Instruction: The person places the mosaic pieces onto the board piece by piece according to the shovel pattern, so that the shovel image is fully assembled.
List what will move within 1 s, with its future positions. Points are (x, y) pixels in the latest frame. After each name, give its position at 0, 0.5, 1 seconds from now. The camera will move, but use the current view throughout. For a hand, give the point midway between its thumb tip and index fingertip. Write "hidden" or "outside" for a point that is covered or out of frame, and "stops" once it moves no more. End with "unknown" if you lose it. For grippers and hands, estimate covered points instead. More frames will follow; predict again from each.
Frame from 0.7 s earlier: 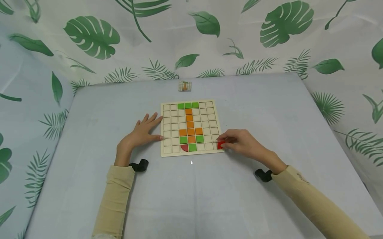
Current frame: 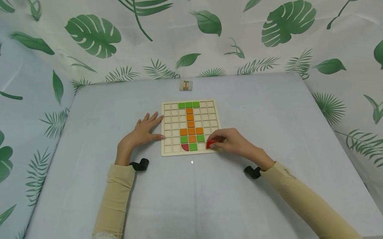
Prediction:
red quarter-circle mosaic piece: (210, 144) (203, 145) (201, 146)
right hand: (215, 145) (210, 145) (208, 145)

